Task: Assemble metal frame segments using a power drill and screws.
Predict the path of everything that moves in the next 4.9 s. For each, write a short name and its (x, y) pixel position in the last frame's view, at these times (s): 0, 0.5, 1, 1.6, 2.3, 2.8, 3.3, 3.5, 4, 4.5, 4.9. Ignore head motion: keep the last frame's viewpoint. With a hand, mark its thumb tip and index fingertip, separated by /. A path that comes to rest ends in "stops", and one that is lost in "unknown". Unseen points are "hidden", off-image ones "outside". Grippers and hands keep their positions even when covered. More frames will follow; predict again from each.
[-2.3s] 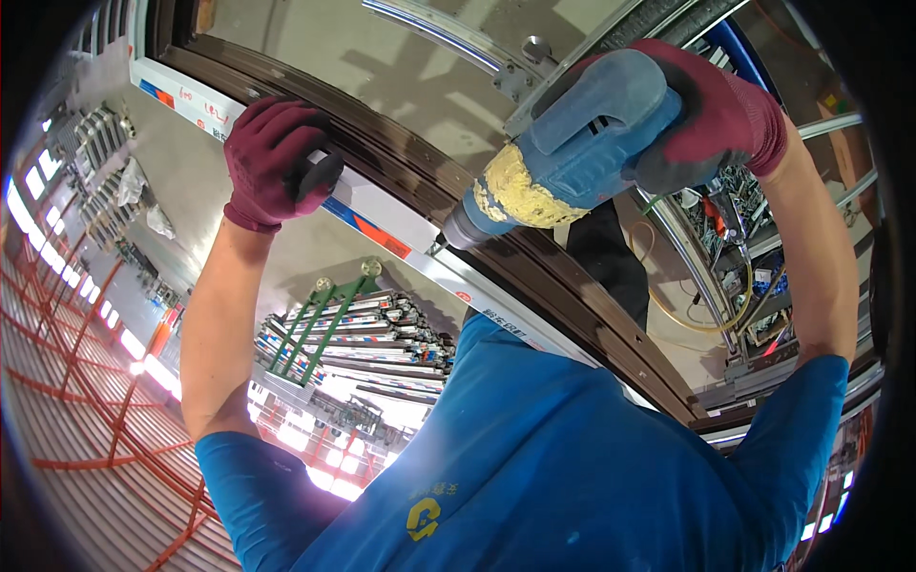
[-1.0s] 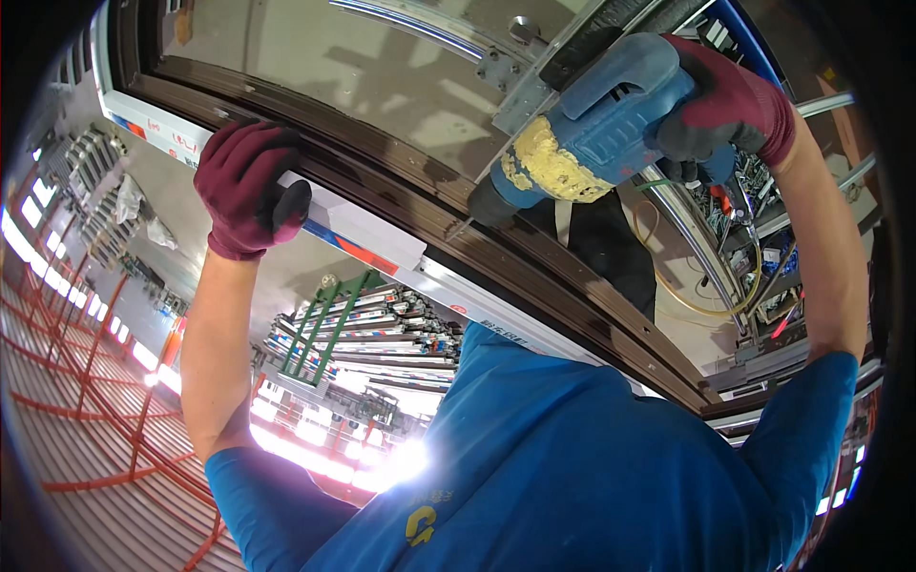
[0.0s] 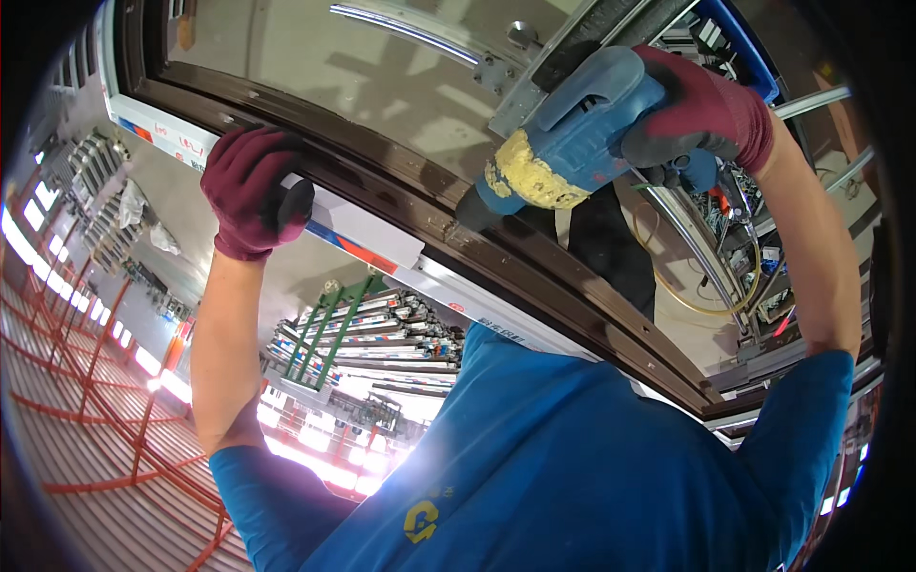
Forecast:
blue power drill with yellow tape: (572, 143) (569, 141) (565, 139) (540, 148) (777, 200) (708, 69) hidden hidden hidden hidden hidden
long brown metal profile with white film: hidden hidden hidden hidden hidden hidden hidden hidden (379, 397) (375, 381) (354, 383)
left hand: (309, 182)/(294, 157) (312, 182)/(295, 159) (310, 181)/(295, 159) (308, 180)/(294, 158) (300, 186)/(285, 160) (317, 163)/(299, 147) (491, 303)/(444, 282) (484, 339)/(489, 337) (550, 358)/(561, 347) (522, 367)/(528, 358) (508, 371)/(511, 362)
right hand: (639, 142)/(592, 72) (638, 136)/(592, 67) (641, 131)/(588, 66) (609, 154)/(565, 90) (797, 233)/(765, 182) (725, 63)/(691, 42) (772, 171)/(757, 146) (455, 320)/(449, 269) (428, 370)/(426, 358) (417, 337)/(402, 319) (390, 331)/(381, 319)

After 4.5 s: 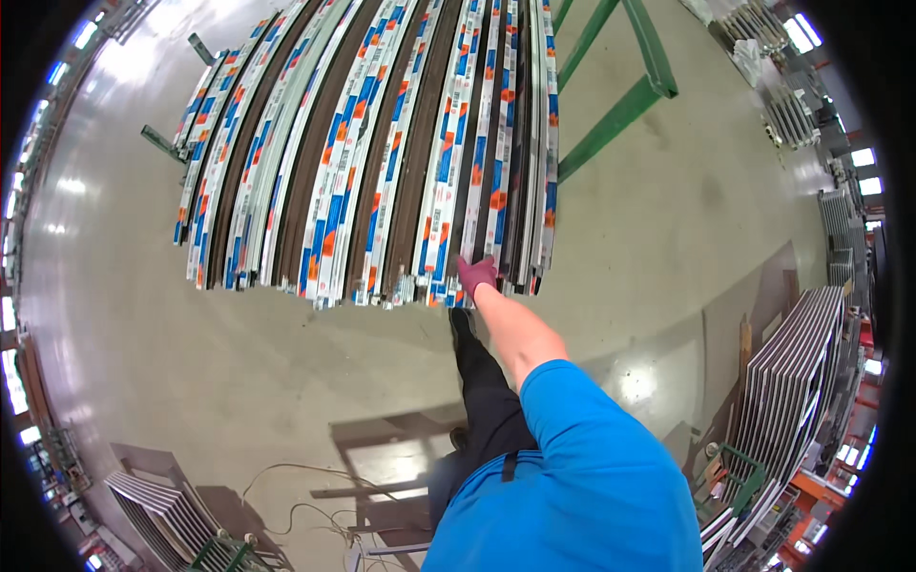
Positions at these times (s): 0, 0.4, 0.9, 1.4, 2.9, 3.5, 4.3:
long brown metal profile with white film: (484, 136) (530, 90) (425, 206) outside outside outside outside
left hand: (413, 508)/(409, 501) (418, 502)/(416, 491) (392, 458)/(352, 431) (361, 534)/(331, 523) (659, 494)/(661, 500) outside outside
right hand: (454, 260)/(494, 257) (518, 262)/(540, 262) (379, 234)/(326, 275) (381, 506)/(396, 513) outside outside outside

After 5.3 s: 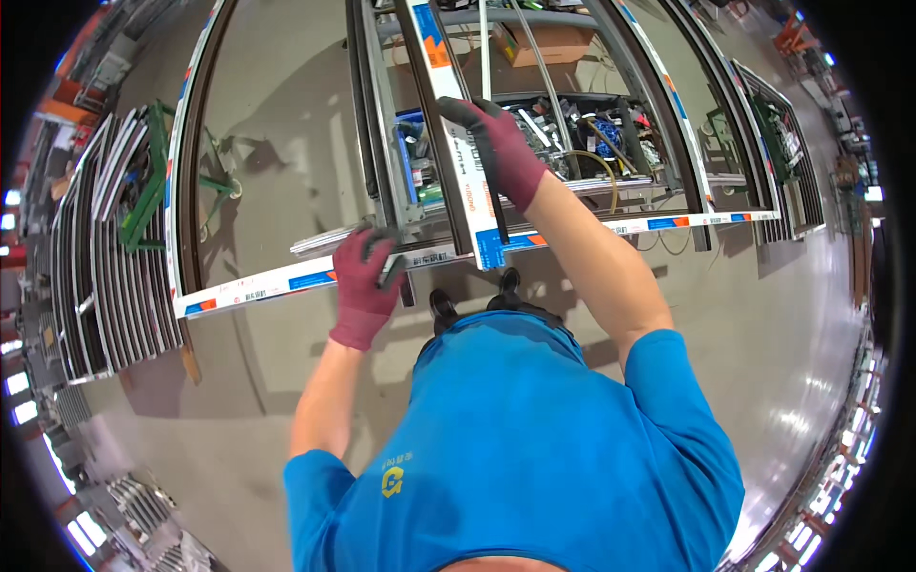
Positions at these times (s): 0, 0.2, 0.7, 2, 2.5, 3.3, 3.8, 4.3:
long brown metal profile with white film: (435, 64) (419, 63) (409, 71) (404, 77) (393, 78) (405, 82) (366, 94) (347, 11)
left hand: (397, 264)/(396, 243) (428, 223)/(426, 212) (425, 187)/(441, 198) (404, 181)/(413, 203) (392, 181)/(405, 196) (391, 185)/(388, 193) (354, 219)/(358, 221) (332, 205)/(337, 204)
right hand: (445, 105)/(439, 111) (440, 108)/(442, 113) (484, 268)/(478, 263) (454, 244)/(444, 228) (448, 236)/(442, 214) (508, 290)/(509, 284) (530, 308)/(532, 302) (583, 330)/(581, 335)

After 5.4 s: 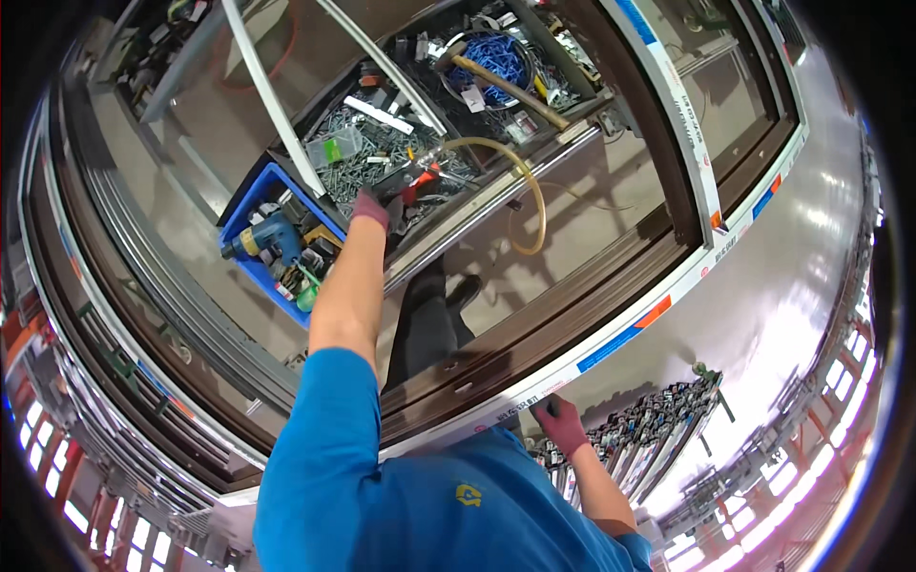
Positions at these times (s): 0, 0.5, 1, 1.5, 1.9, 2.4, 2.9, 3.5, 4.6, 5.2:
pneumatic screwdriver with air hose: (401, 179) (445, 263) hidden hidden hidden (537, 394) (548, 394) (532, 400) (454, 525) (382, 532)
blue screw: hidden hidden hidden hidden hidden hidden hidden hidden (386, 541) (326, 527)
left hand: (391, 186)/(392, 196) (427, 245)/(406, 224) (471, 146)/(460, 138) (448, 61)/(444, 52) (446, 54)/(432, 48) (466, 34)/(466, 28) outside outside (382, 546)/(388, 536) (331, 536)/(333, 522)
right hand: (537, 408)/(543, 410) (506, 326)/(503, 304) (509, 340)/(503, 326) (544, 366)/(533, 354) (519, 372)/(514, 356) (526, 375)/(532, 363) (527, 415)/(539, 403) (511, 423)/(522, 409) (474, 537)/(469, 515) (398, 546)/(404, 527)

